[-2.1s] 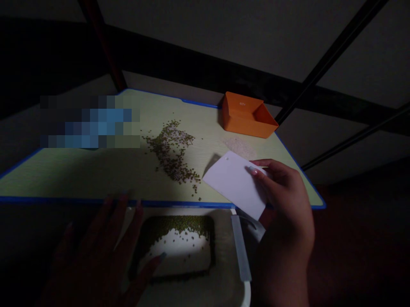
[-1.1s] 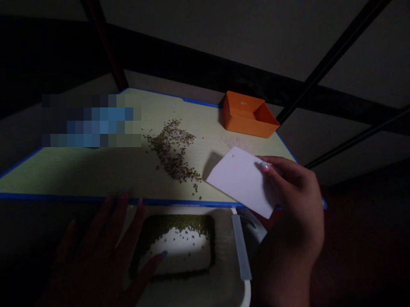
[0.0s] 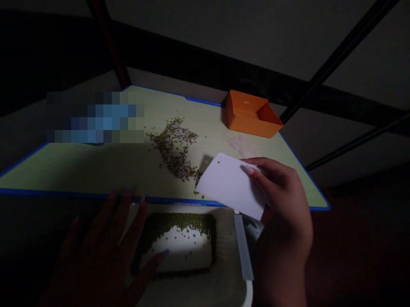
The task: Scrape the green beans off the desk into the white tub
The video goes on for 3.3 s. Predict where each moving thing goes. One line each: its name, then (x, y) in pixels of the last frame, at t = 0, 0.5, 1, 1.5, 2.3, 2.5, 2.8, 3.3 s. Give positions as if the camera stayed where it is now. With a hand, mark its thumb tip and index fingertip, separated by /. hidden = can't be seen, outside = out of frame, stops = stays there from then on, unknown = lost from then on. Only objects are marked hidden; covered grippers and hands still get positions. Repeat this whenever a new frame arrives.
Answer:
white plastic scraper card: (231, 183) (224, 184) (223, 186) (252, 177) (216, 173) (210, 173) (207, 175) (210, 174)
left hand: (156, 252)/(146, 206) (166, 256)/(148, 205) (165, 257)/(149, 206) (155, 251)/(148, 208) (158, 249)/(147, 205) (160, 255)/(145, 208) (164, 256)/(147, 205) (152, 251)/(143, 207)
right hand: (246, 169)/(241, 167) (239, 168)/(233, 164) (238, 171)/(232, 167) (274, 168)/(278, 176) (239, 167)/(229, 153) (231, 170)/(215, 160) (226, 171)/(212, 160) (228, 174)/(214, 161)

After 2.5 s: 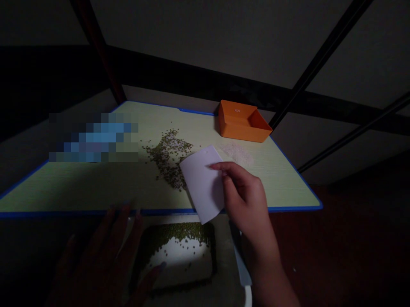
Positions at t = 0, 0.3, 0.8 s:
left hand: (160, 268)/(144, 221) (164, 269)/(146, 219) (152, 265)/(142, 221)

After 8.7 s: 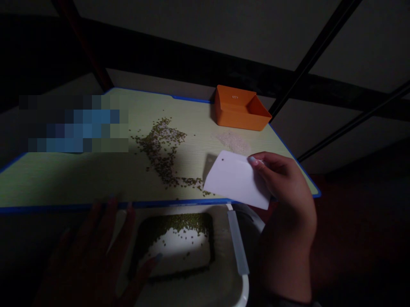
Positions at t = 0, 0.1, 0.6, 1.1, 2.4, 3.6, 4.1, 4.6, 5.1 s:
white plastic scraper card: (237, 178) (238, 178) (240, 181) (236, 183) (238, 180) (236, 182) (233, 183) (227, 181) (218, 184)
right hand: (250, 161)/(249, 167) (250, 161)/(249, 168) (252, 163)/(250, 168) (249, 165)/(247, 170) (252, 161)/(251, 167) (250, 164)/(247, 169) (247, 163)/(246, 169) (240, 163)/(238, 168) (231, 166)/(227, 170)

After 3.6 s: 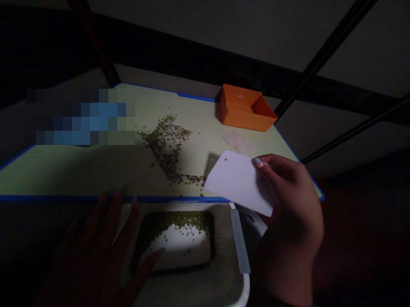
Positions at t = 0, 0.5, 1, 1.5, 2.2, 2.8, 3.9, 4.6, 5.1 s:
white plastic scraper card: (240, 181) (237, 182) (231, 179) (223, 182) (227, 178) (221, 175) (213, 174) (207, 175) (201, 173)
left hand: (150, 249)/(142, 206) (151, 250)/(142, 207) (155, 252)/(141, 208) (158, 257)/(141, 207) (156, 254)/(140, 206) (153, 251)/(139, 206) (146, 252)/(136, 208) (145, 253)/(136, 209) (149, 255)/(136, 208)
right hand: (255, 163)/(252, 169) (253, 162)/(251, 169) (245, 162)/(243, 167) (237, 164)/(232, 169) (243, 161)/(242, 167) (236, 159)/(234, 164) (229, 159)/(227, 164) (223, 158)/(221, 163) (217, 156)/(214, 161)

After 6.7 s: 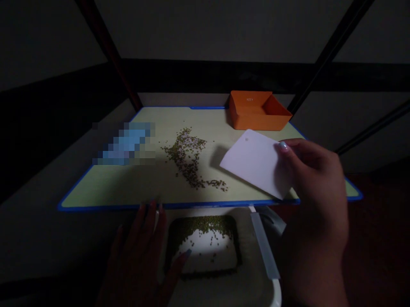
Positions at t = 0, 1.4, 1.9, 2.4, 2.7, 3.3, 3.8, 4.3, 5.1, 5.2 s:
white plastic scraper card: (258, 163) (272, 163) (266, 169) (271, 173) (271, 173) (269, 177) (282, 173) (271, 161) (259, 170) (261, 172)
right hand: (276, 147)/(272, 152) (289, 149)/(284, 153) (277, 151)/(275, 159) (283, 155)/(281, 163) (285, 155)/(283, 162) (280, 159)/(278, 166) (299, 157)/(297, 165) (289, 149)/(284, 151) (272, 154)/(267, 159) (273, 155)/(270, 161)

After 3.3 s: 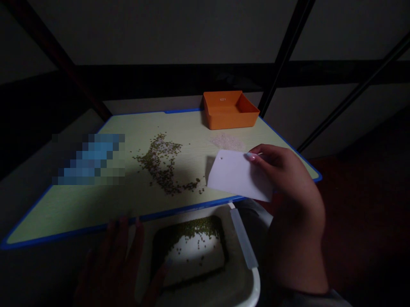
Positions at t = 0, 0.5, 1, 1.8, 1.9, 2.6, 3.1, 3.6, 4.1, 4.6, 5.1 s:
white plastic scraper card: (240, 174) (251, 169) (243, 158) (231, 169) (233, 170) (235, 166) (236, 172) (237, 178) (236, 179) (243, 173) (236, 178)
right hand: (247, 156)/(247, 163) (263, 152)/(263, 159) (256, 144)/(253, 147) (239, 152)/(237, 157) (241, 153)/(240, 158) (244, 150)/(242, 154) (243, 154)/(241, 160) (243, 158)/(242, 166) (242, 160)/(242, 167) (250, 154)/(251, 161) (242, 160)/(245, 166)

